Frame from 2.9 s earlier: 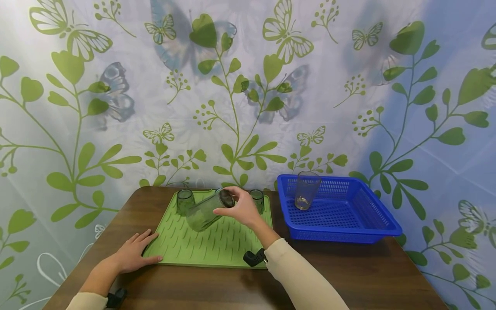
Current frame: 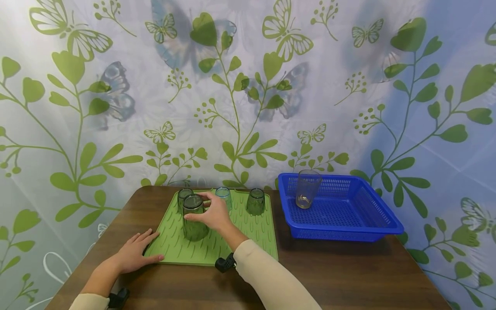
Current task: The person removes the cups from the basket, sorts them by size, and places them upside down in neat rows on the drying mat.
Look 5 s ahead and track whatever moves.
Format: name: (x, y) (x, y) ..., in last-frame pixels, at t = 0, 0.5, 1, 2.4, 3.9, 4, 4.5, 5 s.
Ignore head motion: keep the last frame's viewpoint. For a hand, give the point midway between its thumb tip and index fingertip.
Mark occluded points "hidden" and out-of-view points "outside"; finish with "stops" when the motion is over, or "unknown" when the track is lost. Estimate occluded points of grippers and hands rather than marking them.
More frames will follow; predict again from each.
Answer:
right hand: (194, 205) (194, 206) (198, 209) (261, 214) (324, 178) (323, 179) (320, 182) (316, 186)

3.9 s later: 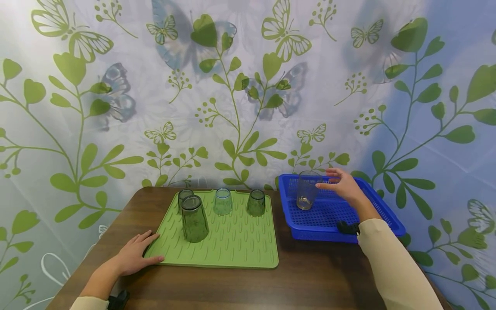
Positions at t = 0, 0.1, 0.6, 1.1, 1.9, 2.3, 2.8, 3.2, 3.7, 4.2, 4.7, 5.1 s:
tall yellow glass: (308, 191) (308, 191) (308, 191) (308, 191) (307, 190) (308, 190) (313, 187) (313, 184) (308, 188) (301, 193) (290, 206) (279, 222)
left hand: (163, 247) (163, 247) (167, 246) (167, 246) (164, 248) (167, 246) (179, 243) (196, 240) (218, 234) (234, 226) (246, 222) (255, 221)
right hand: (325, 177) (324, 178) (321, 181) (317, 185) (313, 189) (313, 188) (319, 185) (318, 183) (314, 186) (306, 191) (295, 205) (283, 220)

